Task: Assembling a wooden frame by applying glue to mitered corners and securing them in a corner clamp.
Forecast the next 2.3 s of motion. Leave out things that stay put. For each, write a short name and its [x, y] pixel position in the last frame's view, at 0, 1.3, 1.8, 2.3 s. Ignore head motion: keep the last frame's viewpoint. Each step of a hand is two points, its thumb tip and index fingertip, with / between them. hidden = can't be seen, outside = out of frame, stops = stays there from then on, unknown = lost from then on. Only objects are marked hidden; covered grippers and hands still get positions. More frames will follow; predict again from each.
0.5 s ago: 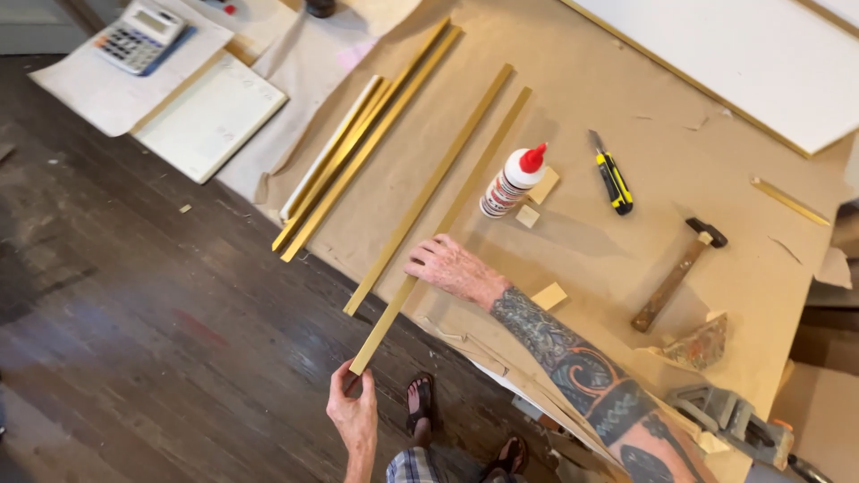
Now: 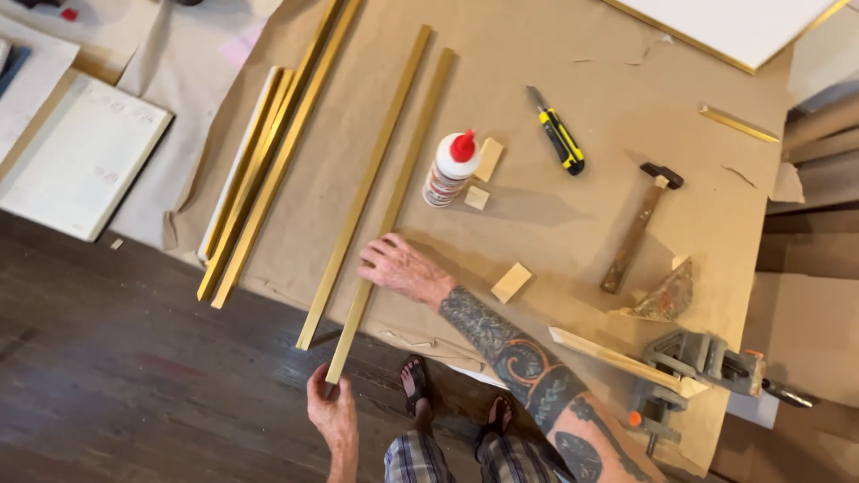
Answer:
long gold frame molding strip: [392, 212] [431, 215] stops
right hand: [382, 268]/[366, 268] [577, 407]/[531, 333] [541, 397]/[608, 358] [575, 295]/[576, 268]

